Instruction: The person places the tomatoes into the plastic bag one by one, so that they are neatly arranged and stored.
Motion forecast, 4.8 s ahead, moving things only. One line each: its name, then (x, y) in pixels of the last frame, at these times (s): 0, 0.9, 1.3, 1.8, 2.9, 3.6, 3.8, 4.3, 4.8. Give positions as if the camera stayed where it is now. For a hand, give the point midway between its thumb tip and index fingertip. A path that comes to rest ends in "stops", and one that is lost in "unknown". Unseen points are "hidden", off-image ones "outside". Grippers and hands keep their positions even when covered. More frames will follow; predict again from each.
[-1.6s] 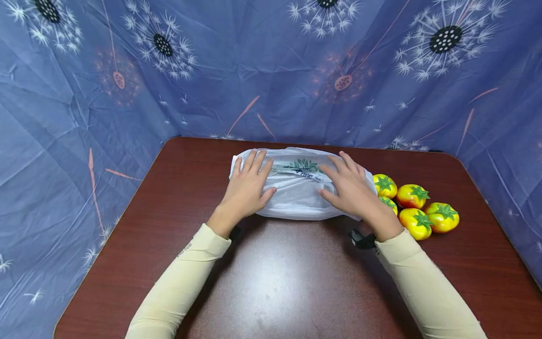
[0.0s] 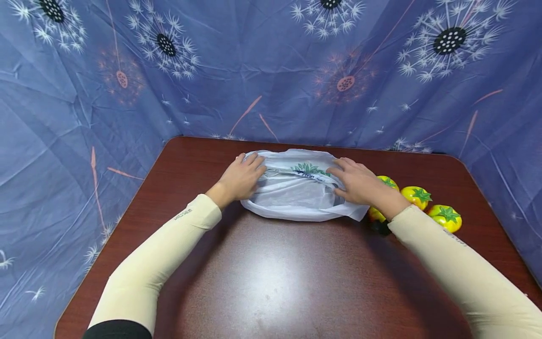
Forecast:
white plastic bag: (299, 186) (297, 192) (294, 195) stops
left hand: (264, 177) (270, 183) (265, 193) (266, 197) (260, 192) (254, 196) (260, 197) (258, 195) (260, 192)
right hand: (336, 181) (325, 192) (325, 200) (323, 200) (337, 204) stops

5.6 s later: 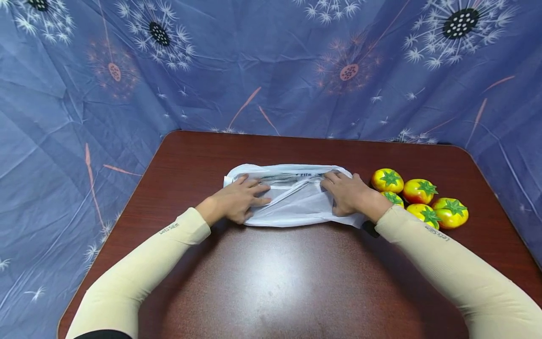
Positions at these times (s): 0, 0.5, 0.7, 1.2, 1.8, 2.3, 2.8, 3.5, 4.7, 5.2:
left hand: (267, 207) (269, 194) (267, 188) (271, 194) (267, 200) (268, 198) (263, 200) (263, 200) unknown
right hand: (332, 196) (334, 203) (332, 205) (325, 206) (327, 203) (325, 196) (335, 211) (334, 211) (331, 202) (304, 210)

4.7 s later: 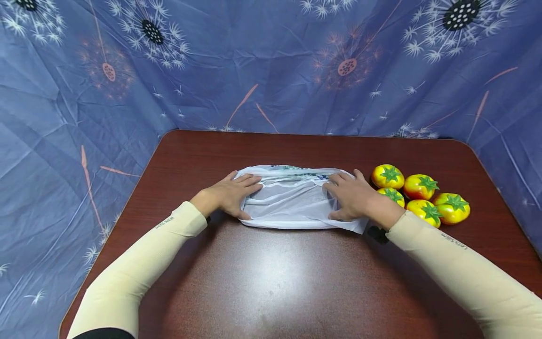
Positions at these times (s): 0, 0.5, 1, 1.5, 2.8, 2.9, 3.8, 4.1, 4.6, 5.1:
right hand: (331, 200) (303, 208) (320, 193) (323, 194) (332, 201) stops

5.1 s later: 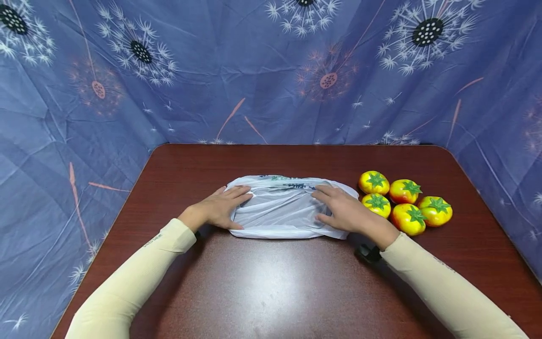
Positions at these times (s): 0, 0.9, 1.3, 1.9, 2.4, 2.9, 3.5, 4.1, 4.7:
right hand: (318, 206) (323, 231) (320, 232) (338, 208) (371, 181) (386, 175) (408, 179) (441, 195) (434, 207)

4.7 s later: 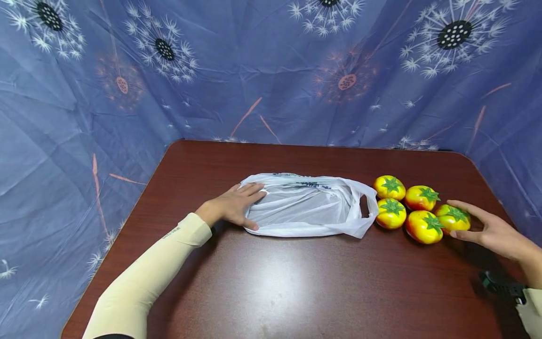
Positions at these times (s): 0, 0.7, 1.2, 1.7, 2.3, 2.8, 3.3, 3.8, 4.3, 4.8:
yellow-red tomato: (452, 219) (454, 220) (460, 212) (467, 189) (436, 172) (401, 172) (371, 178) (345, 183) (320, 187) (299, 181)
right hand: (453, 215) (451, 215) (461, 208) (465, 186) (433, 173) (397, 174) (368, 178) (342, 183) (317, 194) (296, 189)

